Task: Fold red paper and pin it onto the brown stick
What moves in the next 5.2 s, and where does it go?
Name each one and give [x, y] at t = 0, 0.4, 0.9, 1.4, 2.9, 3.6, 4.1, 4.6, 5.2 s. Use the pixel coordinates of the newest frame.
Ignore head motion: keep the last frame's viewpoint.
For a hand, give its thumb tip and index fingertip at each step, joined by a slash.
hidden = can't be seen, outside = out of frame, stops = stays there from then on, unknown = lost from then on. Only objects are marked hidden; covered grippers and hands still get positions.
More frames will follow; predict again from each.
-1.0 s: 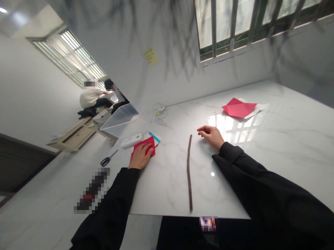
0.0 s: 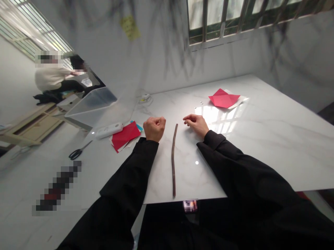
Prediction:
creased red paper sheet: [224, 99] [224, 99] [220, 98] [223, 98] [174, 118] [184, 122] [178, 121] [181, 123] [183, 123]
left hand: [162, 118]/[157, 129] [169, 124]/[163, 133] [171, 123]/[164, 132] [170, 122]/[164, 131] [174, 119]/[170, 114] [179, 122]/[181, 120] [177, 123]/[171, 113] [181, 126]/[179, 120] [182, 128]/[180, 117]
right hand: [187, 121]/[183, 120] [186, 119]/[183, 119] [220, 106]/[221, 103] [225, 106]/[225, 104] [175, 130]/[177, 131] [190, 119]/[194, 117] [187, 116]/[188, 119] [183, 124]/[184, 125] [184, 123]/[186, 125]

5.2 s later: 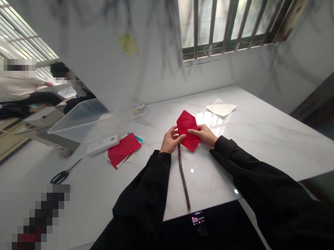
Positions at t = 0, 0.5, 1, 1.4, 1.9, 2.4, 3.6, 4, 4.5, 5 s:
creased red paper sheet: [188, 131] [191, 125] [187, 125] [181, 129] [183, 139] [181, 138] [183, 134] stops
left hand: [186, 135]/[182, 125] [192, 140]/[192, 133] [187, 132]/[169, 119] [181, 129]/[176, 122] [178, 128]/[180, 130] [181, 131]/[172, 122] [177, 127]/[177, 130] [183, 132]/[181, 129] [185, 134]/[182, 131] [186, 134]/[183, 131]
right hand: [187, 131]/[188, 132] [190, 125]/[189, 127] [187, 128]/[184, 129] [184, 135]/[183, 136] [184, 141]/[184, 142] [184, 139]/[182, 138] [186, 133]/[183, 133] [186, 132]/[184, 133] [186, 133]/[186, 133] [187, 133]/[187, 133]

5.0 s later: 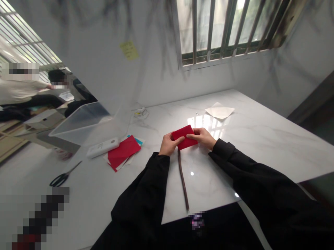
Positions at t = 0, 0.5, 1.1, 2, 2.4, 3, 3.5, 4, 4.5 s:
creased red paper sheet: [184, 137] [185, 137] [185, 135] [177, 135] [177, 135] [176, 135] [178, 135] stops
small pin: hidden hidden hidden hidden hidden [196, 119] [190, 129] [180, 136] [181, 136]
left hand: [186, 137]/[183, 134] [186, 138]/[182, 133] [184, 136]/[181, 131] [179, 134]/[176, 133] [176, 134]/[174, 132] [176, 133]/[173, 131] [178, 134]/[176, 132] [180, 135]/[178, 132] [180, 134]/[180, 132]
right hand: [186, 136]/[187, 135] [186, 136]/[186, 135] [187, 133]/[186, 133] [194, 127]/[194, 130] [195, 122]/[196, 120] [195, 120]/[196, 120] [189, 128]/[191, 128] [182, 135]/[181, 136] [183, 135]/[182, 135]

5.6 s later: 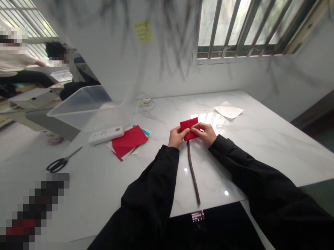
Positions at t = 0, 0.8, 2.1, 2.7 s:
right hand: [191, 129]/[192, 130] [193, 129]/[193, 130] [193, 129]/[194, 125] [192, 128]/[194, 122]

